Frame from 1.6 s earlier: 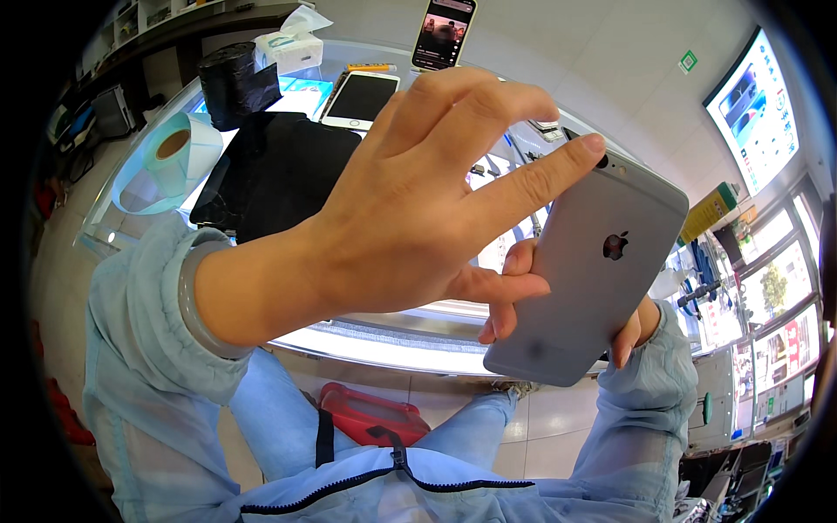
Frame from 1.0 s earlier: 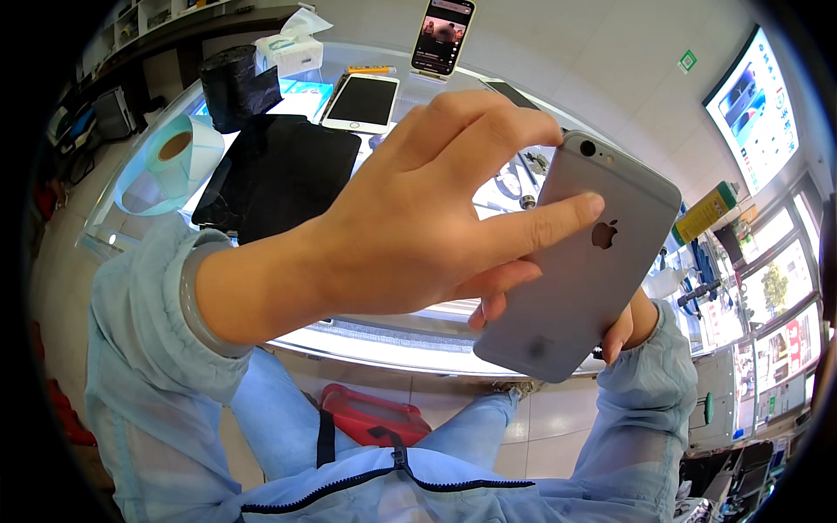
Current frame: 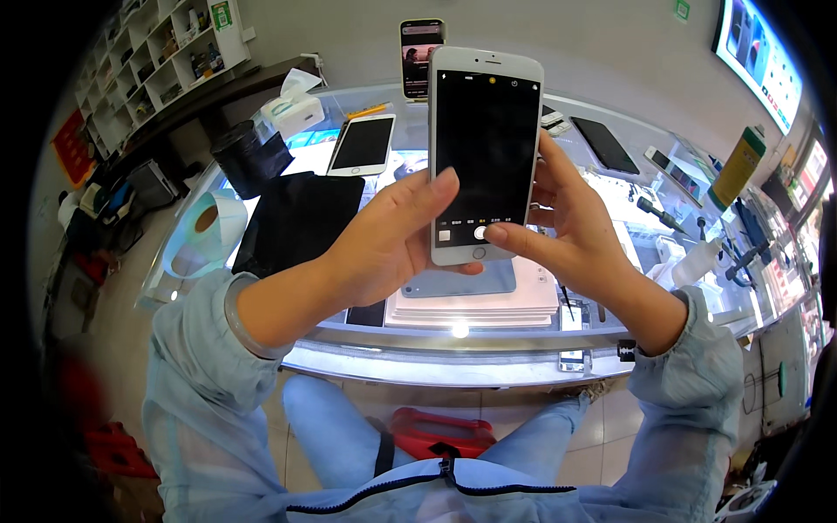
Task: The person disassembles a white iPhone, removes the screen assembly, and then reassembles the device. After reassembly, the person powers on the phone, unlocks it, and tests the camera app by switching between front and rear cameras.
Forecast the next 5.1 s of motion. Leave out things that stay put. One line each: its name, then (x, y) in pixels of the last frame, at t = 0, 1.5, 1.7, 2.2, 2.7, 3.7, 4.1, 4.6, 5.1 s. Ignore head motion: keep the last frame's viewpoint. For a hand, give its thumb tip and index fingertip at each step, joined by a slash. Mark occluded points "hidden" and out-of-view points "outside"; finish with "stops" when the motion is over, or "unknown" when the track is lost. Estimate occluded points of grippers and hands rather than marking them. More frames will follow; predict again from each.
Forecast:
white iPhone with gray back: (484, 154) (480, 158) (482, 163) (485, 172) (488, 166) (485, 167) (485, 167) (477, 171) (476, 166)
left hand: (435, 163)/(485, 173) (411, 141)/(492, 162) (415, 146)/(485, 162) (423, 154)/(488, 168) unknown
right hand: (492, 237)/(515, 126) (499, 244)/(523, 129) (503, 225)/(532, 117) (510, 222)/(532, 122) (516, 218)/(542, 116) (513, 218)/(539, 118) (512, 219)/(538, 119) (504, 223)/(532, 119) (503, 225)/(531, 124)

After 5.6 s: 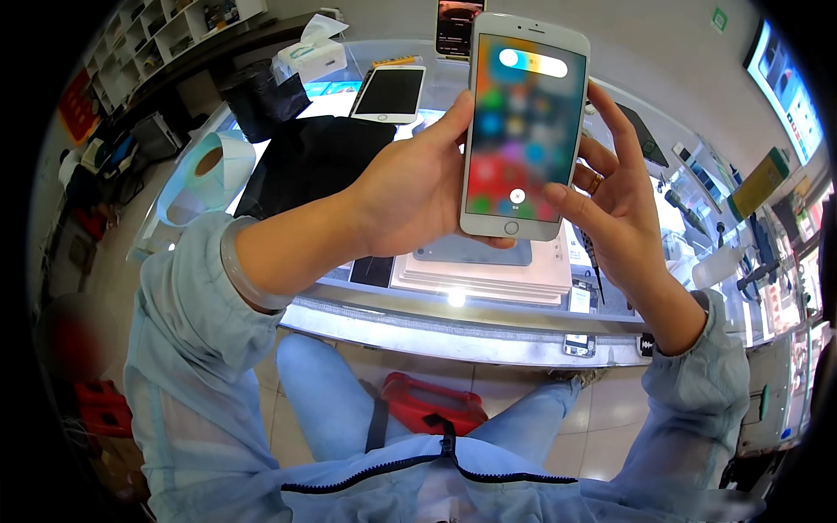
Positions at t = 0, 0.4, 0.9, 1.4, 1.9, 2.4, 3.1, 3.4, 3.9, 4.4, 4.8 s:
white iPhone with gray back: (524, 127) (540, 131) (536, 133) (527, 135) (525, 135) (524, 136) (522, 138) (517, 144) (518, 143) (523, 136) (526, 138)
left hand: (463, 90)/(529, 120) (479, 94)/(541, 124) (476, 96)/(536, 122) (467, 97)/(534, 123) (466, 99)/(531, 121) (466, 96)/(536, 129) (469, 96)/(539, 128) (462, 100)/(533, 125) stops
right hand: (553, 189)/(586, 91) (549, 175)/(610, 66) (579, 154)/(612, 89) (569, 187)/(596, 95) (577, 183)/(591, 96) (586, 176)/(587, 101) (583, 183)/(586, 100) (579, 205)/(585, 96) (583, 184)/(589, 97) (568, 199)/(580, 161) (596, 185)/(589, 165)

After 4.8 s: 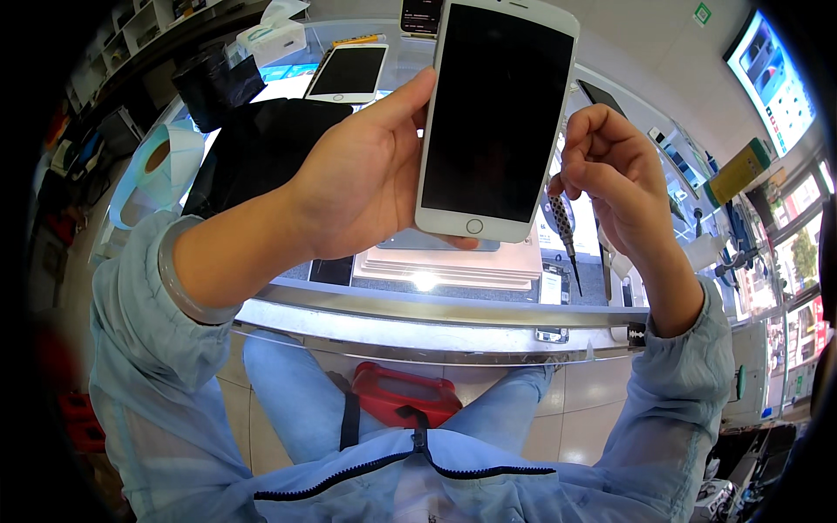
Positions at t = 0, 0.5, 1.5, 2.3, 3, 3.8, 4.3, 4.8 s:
right hand: (574, 168)/(566, 146) (599, 138)/(585, 113) (553, 175)/(551, 166) (562, 175)/(561, 161) (559, 180)/(556, 172) (559, 161)/(570, 79) (547, 182)/(565, 84) (549, 180)/(565, 88)

